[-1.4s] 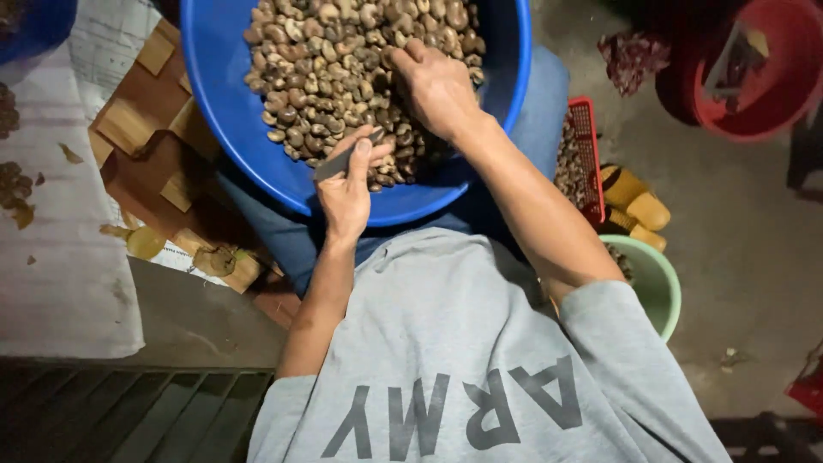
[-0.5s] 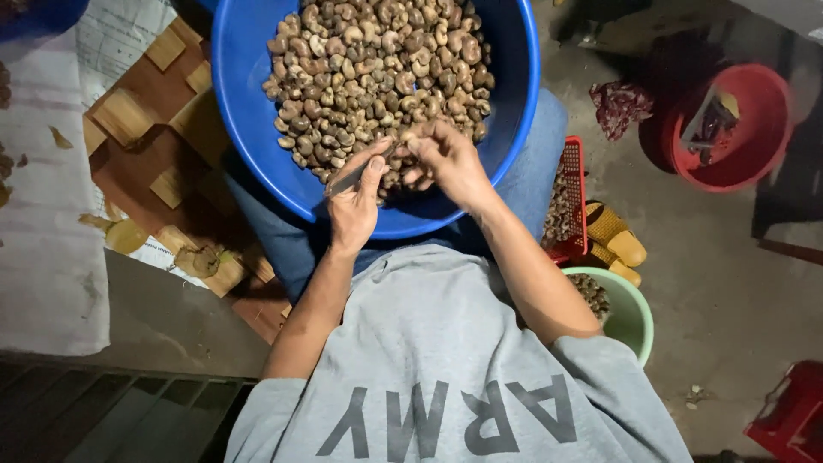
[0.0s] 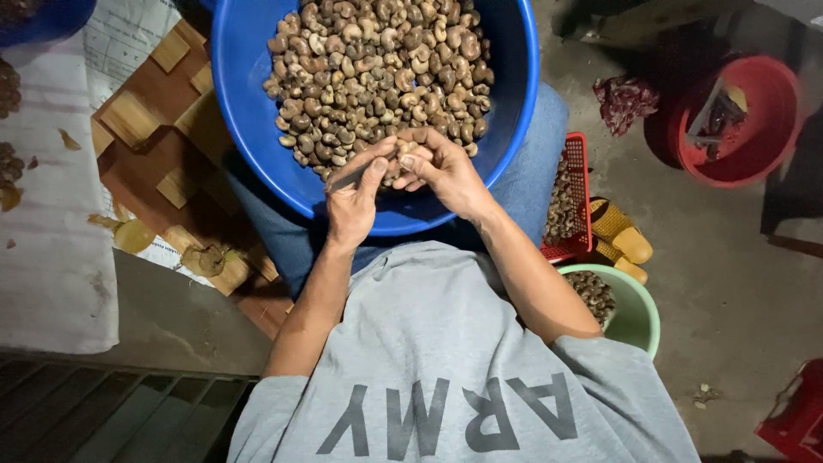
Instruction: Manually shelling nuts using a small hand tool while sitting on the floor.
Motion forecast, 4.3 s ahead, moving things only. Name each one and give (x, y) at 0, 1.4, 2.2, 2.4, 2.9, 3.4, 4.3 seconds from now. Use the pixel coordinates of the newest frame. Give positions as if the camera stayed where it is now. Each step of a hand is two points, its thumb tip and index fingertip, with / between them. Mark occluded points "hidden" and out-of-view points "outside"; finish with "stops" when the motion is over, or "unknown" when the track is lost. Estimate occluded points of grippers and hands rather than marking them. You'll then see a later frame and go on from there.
handful of brown cashew nuts: (405, 149) (405, 151) (401, 156) (409, 152) (509, 178) hidden hidden
right hand: (406, 158)/(401, 132) (409, 159)/(403, 133) (407, 154)/(398, 147) (414, 146)/(401, 147) (521, 175)/(509, 166) (601, 295)/(606, 294) (466, 80)/(464, 59)

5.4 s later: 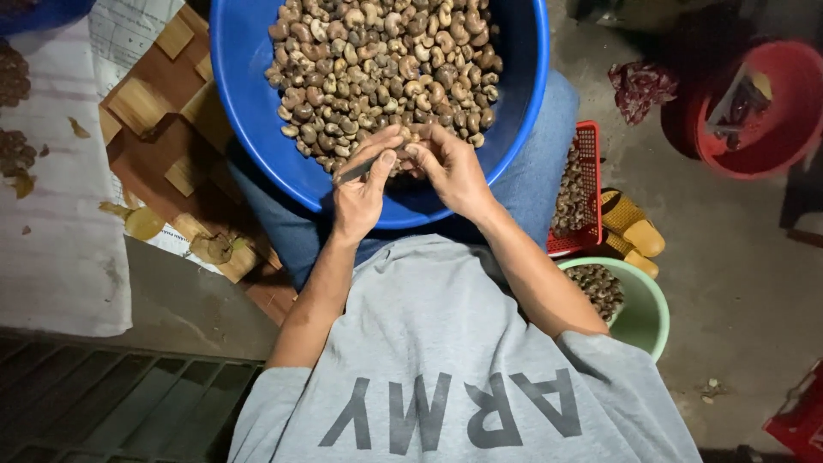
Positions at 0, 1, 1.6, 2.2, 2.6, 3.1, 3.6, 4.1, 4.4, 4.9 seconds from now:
handful of brown cashew nuts: (409, 139) (406, 145) (410, 148) (443, 145) hidden hidden hidden hidden hidden hidden
right hand: (412, 147)/(407, 139) (417, 146)/(409, 125) (404, 157)/(404, 130) (441, 154)/(443, 127) (603, 254)/(614, 260) (569, 159)/(579, 141) (477, 77)/(477, 64) (417, 138)/(415, 130) (409, 144)/(407, 123) (403, 153)/(399, 128)

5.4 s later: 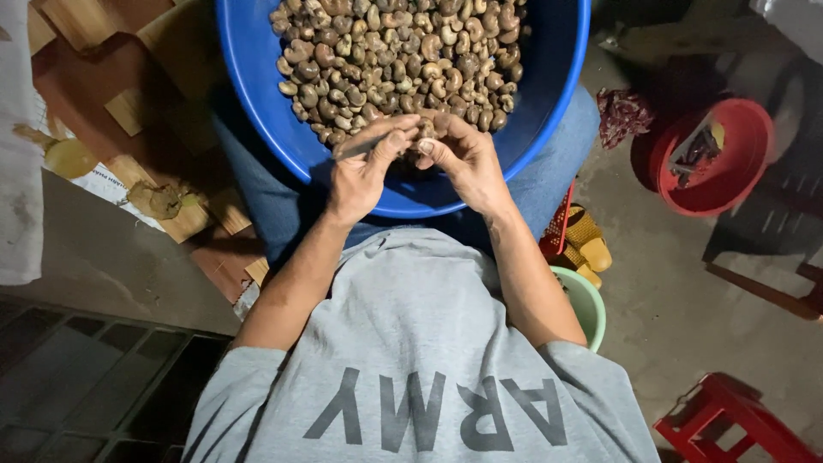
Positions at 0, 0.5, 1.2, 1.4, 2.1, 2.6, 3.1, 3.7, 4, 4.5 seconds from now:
small dark metal blade: (366, 147) (365, 148) (399, 144) (394, 145) (389, 143) (385, 142) (381, 151) (376, 148) (376, 152) (381, 154)
handful of brown cashew nuts: hidden hidden hidden hidden hidden (454, 110) (431, 126) (432, 135) stops
left hand: (399, 135)/(413, 123) (405, 136)/(417, 126) (422, 137)/(427, 126) (417, 138)/(420, 121) (415, 139)/(422, 124) (413, 136)/(422, 120) (410, 140)/(424, 125) (406, 139)/(419, 126) (410, 143)/(424, 129) (413, 144)/(422, 133)
right hand: (421, 142)/(417, 122) (427, 149)/(421, 127) (554, 309)/(569, 299) (567, 251)/(580, 233) (474, 114)/(468, 84) (456, 117)/(459, 112) (437, 137)/(438, 105) (433, 151)/(433, 115) (442, 145)/(435, 108) (421, 153)/(428, 112)

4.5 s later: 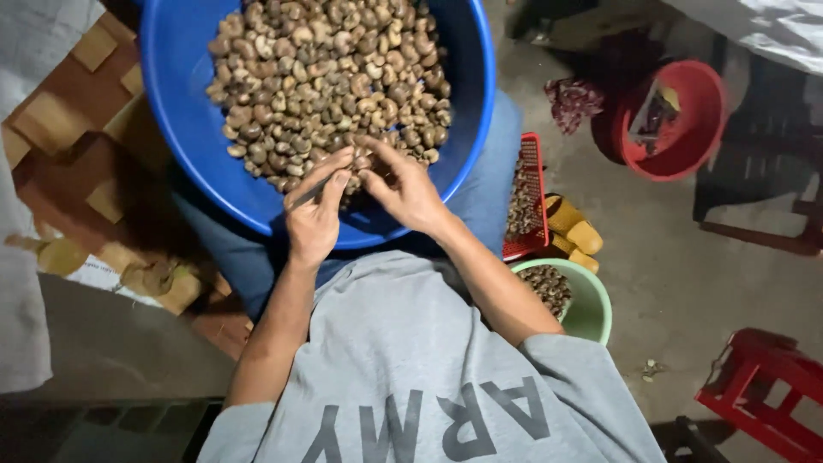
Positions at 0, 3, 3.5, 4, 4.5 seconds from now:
small dark metal blade: (316, 189) (312, 172) stops
left hand: (345, 173)/(351, 160) (332, 160)/(341, 149) (334, 156)/(344, 145) (334, 152)/(342, 140) (330, 151)/(340, 139)

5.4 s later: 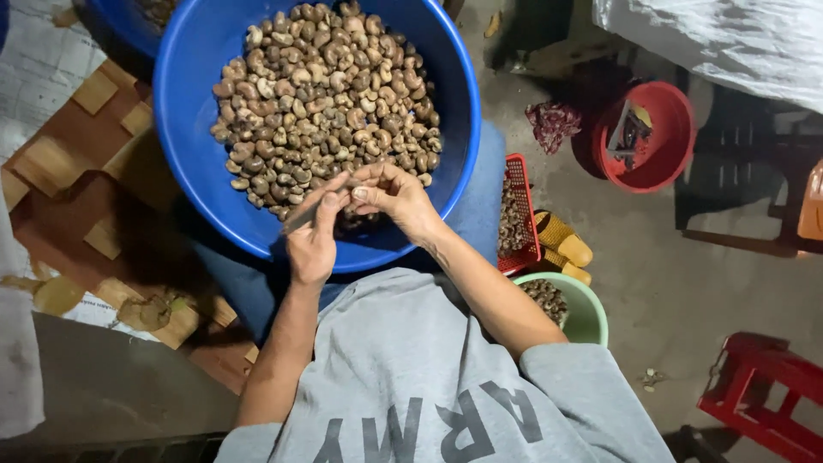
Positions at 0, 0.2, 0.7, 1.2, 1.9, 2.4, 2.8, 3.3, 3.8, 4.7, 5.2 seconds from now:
small dark metal blade: (310, 212) (305, 208) (307, 206) (306, 209) (336, 208) (331, 204) (318, 203) (310, 208) stops
handful of brown cashew nuts: hidden hidden hidden hidden hidden hidden hidden (374, 168) (368, 190) (353, 189) (355, 186)
left hand: (333, 195)/(342, 179) (326, 193)/(336, 177) (326, 192)/(337, 176) (332, 193)/(338, 178) (355, 198)/(361, 185) (349, 193)/(356, 182) (341, 192)/(348, 183) (333, 192)/(342, 179) stops
right hand: (356, 192)/(357, 175) (360, 189)/(359, 172) (360, 180)/(356, 166) (359, 186)/(351, 165) (551, 260)/(548, 256) (509, 214)/(512, 199) (390, 133)/(383, 103) (369, 188)/(372, 170) (361, 206)/(371, 188) (356, 204)/(358, 177) (357, 196)/(358, 175)

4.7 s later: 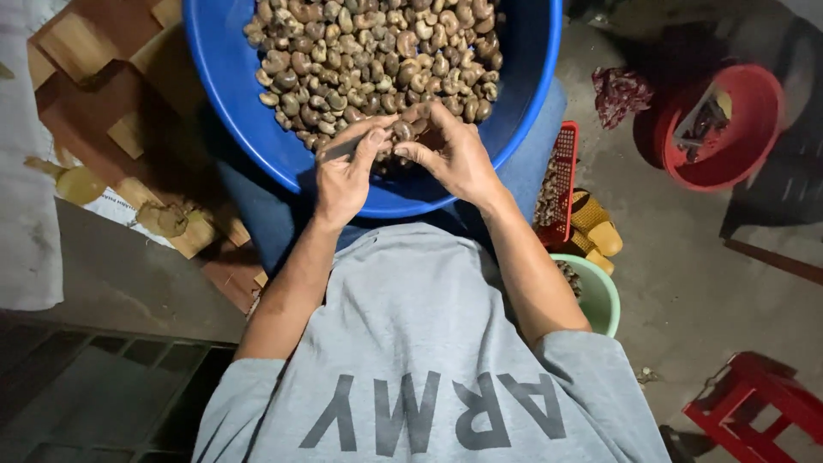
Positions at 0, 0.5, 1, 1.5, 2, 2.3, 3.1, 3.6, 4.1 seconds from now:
left hand: (380, 133)/(391, 123) (381, 135)/(393, 124) (388, 136)/(397, 127) (395, 142)/(405, 134) (389, 137)/(400, 132) (389, 137)/(400, 131) (380, 138)/(394, 124) (390, 145)/(401, 132) (373, 134)/(393, 128)
right hand: (401, 149)/(408, 118) (404, 140)/(409, 115) (403, 144)/(415, 114) (403, 142)/(414, 115) (402, 143)/(410, 113) (401, 143)/(409, 113) (419, 134)/(398, 115) (426, 133)/(404, 126) (534, 160)/(524, 154)

